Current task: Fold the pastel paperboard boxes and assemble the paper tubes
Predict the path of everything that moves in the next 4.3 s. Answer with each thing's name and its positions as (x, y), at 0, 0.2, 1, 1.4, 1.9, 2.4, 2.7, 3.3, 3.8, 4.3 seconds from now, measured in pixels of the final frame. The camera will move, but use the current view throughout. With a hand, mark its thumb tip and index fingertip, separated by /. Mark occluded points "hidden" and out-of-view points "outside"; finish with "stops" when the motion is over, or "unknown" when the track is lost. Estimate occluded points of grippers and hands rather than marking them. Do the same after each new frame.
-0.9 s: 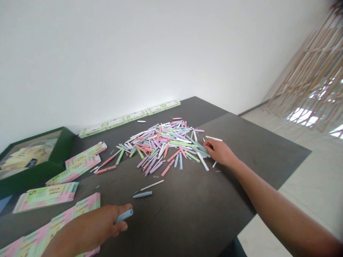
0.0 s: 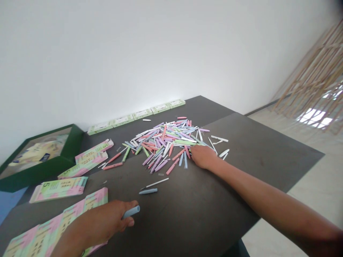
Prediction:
light blue pen barrel: (131, 211) (132, 212) (130, 213) (129, 213) (130, 205) (126, 206) (128, 209) (129, 210) (133, 206) (157, 171)
small blue pen plunger: hidden hidden (215, 130) (205, 136) (176, 161) (136, 201) (135, 204) (137, 207) hidden hidden
left hand: (127, 221)/(136, 206) (128, 221)/(137, 205) (132, 220)/(137, 208) (130, 221)/(135, 207) (129, 218)/(137, 207) (125, 221)/(127, 222) (126, 224)/(129, 222) (129, 223)/(134, 221) (130, 217)/(133, 222) (135, 215)/(138, 190)
right hand: (193, 155)/(193, 155) (192, 154)/(192, 156) (214, 129)/(214, 127) (207, 134)/(206, 132) (178, 161)/(175, 161) (145, 201)/(137, 202) (138, 208)/(132, 202) (138, 204)/(135, 201) (129, 215)/(126, 208) (160, 157)/(162, 162)

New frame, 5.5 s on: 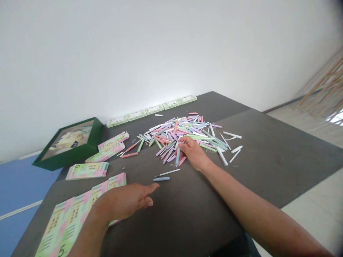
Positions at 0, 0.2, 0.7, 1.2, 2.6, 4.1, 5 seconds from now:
light blue pen barrel: (178, 155) (180, 153) (181, 153) (179, 152) (179, 146) (183, 148) (181, 150)
right hand: (178, 145)/(180, 144) (178, 144)/(180, 146) (179, 146)/(180, 148) (180, 147)/(179, 148) (180, 148)/(176, 146) stops

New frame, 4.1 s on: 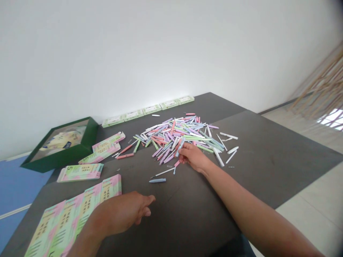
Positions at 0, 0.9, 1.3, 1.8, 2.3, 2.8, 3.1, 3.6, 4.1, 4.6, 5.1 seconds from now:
light blue pen barrel: (180, 148) (179, 151) (178, 151) (180, 152) (174, 156) (174, 159) (173, 154) (161, 172) (150, 187) (154, 184) (151, 189)
left hand: (147, 211)/(154, 205) (146, 211)/(154, 203) (146, 210)/(152, 203) (146, 212)/(153, 203) (146, 213)/(154, 207) (146, 213)/(153, 205) (148, 211)/(154, 201) (152, 193)/(155, 175) (153, 192)/(159, 166) (154, 190)/(162, 167) (153, 197)/(160, 173)
right hand: (178, 152)/(177, 151) (178, 150)/(176, 147) (178, 150)/(175, 148) (177, 149)/(175, 147) (171, 161)/(162, 155) (172, 161)/(163, 159) (172, 157)/(169, 144) (163, 165)/(161, 169) (152, 181)/(148, 178) (150, 180)/(145, 185) (180, 172)/(177, 170)

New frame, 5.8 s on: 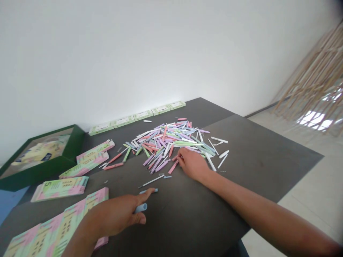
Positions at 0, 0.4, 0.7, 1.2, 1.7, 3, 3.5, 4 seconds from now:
light blue pen barrel: (141, 208) (144, 205) (159, 173) (168, 167) stops
left hand: (141, 219)/(152, 190) (144, 216)/(151, 204) (137, 215)/(144, 187) (136, 218)/(145, 189) (132, 214)/(139, 188) (135, 222)/(147, 200) stops
right hand: (178, 160)/(179, 160) (146, 205)/(144, 201) (173, 166)/(174, 166) (174, 155)/(173, 154) (161, 165)/(157, 164) (155, 179)/(152, 180) (157, 182)/(153, 182) (157, 183)/(153, 183)

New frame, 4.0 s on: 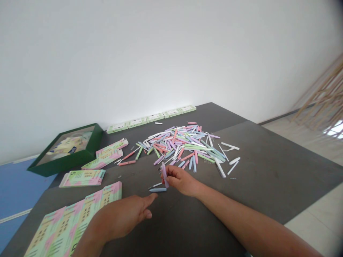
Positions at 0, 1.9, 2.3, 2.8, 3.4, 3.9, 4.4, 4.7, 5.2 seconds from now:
purple pen barrel: (165, 176) (157, 192) (154, 193) (156, 193) (154, 191) (166, 182) (171, 181) stops
right hand: (167, 181)/(164, 181) (155, 202)/(154, 194) (165, 187)/(168, 191) (165, 187)/(169, 193) (165, 182)/(167, 190) (170, 177)/(168, 178) (174, 176)/(170, 177) stops

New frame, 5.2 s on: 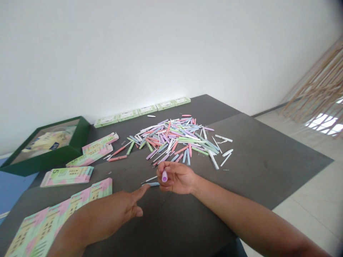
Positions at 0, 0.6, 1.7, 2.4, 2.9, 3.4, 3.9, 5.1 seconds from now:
small blue pen plunger: (170, 174) (170, 174) (170, 174) (170, 174) (170, 174) (168, 175) (161, 168) (161, 168)
purple pen barrel: (165, 176) (176, 150) (175, 143) (164, 158) stops
left hand: (141, 209)/(147, 187) (139, 211)/(147, 193) (137, 213)/(146, 195) (140, 215)/(147, 200) (139, 217)/(147, 202) (136, 219)/(146, 203) (134, 210)/(141, 194) (135, 215)/(142, 196)
right hand: (167, 170)/(163, 171) (178, 148)/(177, 145) (179, 147)/(177, 145) (177, 153)/(173, 151) (172, 167)/(173, 167) (170, 175)/(171, 173) (173, 168)/(169, 167) (152, 188)/(152, 186)

